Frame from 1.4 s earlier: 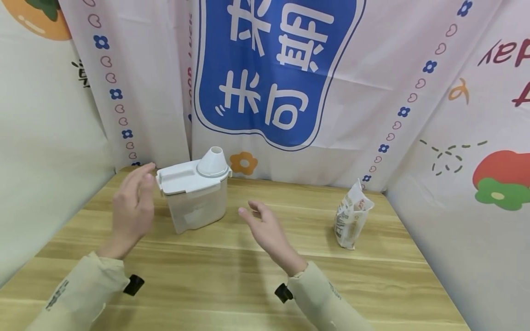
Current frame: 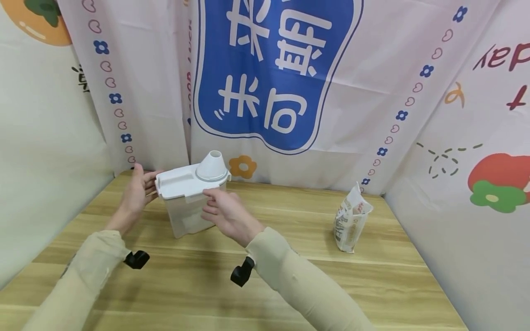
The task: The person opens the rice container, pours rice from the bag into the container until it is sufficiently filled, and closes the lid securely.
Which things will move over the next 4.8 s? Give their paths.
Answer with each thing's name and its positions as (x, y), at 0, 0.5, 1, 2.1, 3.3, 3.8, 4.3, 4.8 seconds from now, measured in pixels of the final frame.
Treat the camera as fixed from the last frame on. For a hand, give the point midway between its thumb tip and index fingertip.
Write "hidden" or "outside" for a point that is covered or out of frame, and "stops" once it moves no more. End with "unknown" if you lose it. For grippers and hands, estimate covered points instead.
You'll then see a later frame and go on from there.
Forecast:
white lidded plastic rice container: (193, 195) (195, 197) (202, 198) (222, 202) (257, 231) (263, 236) stops
left hand: (145, 169) (153, 177) (170, 185) (192, 197) (230, 234) (235, 238) stops
right hand: (200, 192) (206, 195) (207, 194) (221, 200) (264, 228) (271, 232) (273, 233) (276, 232)

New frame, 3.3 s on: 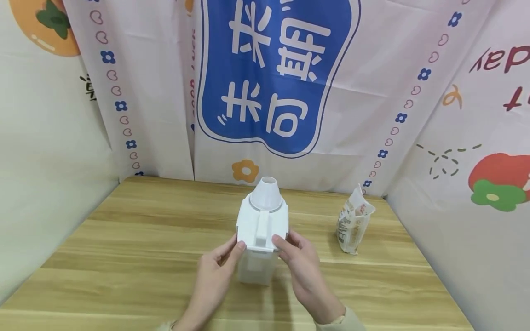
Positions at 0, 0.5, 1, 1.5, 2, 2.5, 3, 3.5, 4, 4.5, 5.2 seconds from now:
left hand: (235, 236) (240, 240) (241, 240) (243, 240) (242, 242) (242, 243) (239, 242) (236, 244) (230, 237) (236, 219) (240, 218)
right hand: (268, 230) (276, 234) (277, 234) (280, 233) (280, 233) (281, 232) (281, 231) (281, 231) (284, 226) (274, 218) (270, 221)

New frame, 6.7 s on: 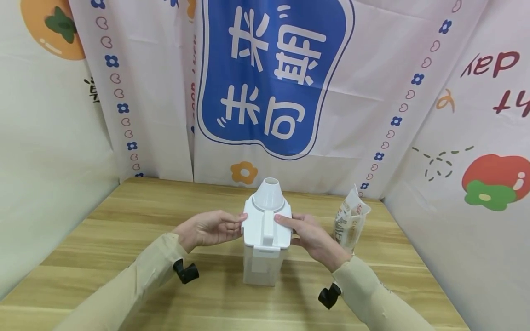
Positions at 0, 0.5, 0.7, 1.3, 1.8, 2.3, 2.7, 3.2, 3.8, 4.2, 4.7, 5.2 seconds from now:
left hand: (240, 218) (240, 218) (240, 218) (240, 217) (239, 218) (238, 219) (238, 220) (238, 219) (236, 211) (243, 222) (252, 237) (253, 237)
right hand: (267, 219) (267, 219) (267, 220) (268, 220) (267, 220) (267, 221) (267, 221) (268, 220) (271, 218) (280, 217) stops

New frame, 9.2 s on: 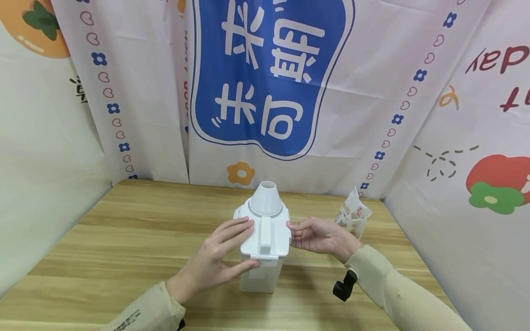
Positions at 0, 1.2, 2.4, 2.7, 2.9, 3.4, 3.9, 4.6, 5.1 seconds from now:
left hand: (249, 246) (249, 246) (249, 246) (248, 244) (248, 242) (259, 255) (256, 254) (254, 253) (238, 236)
right hand: (278, 225) (279, 222) (279, 222) (280, 223) (279, 224) (273, 208) (266, 206) (270, 208) (278, 217)

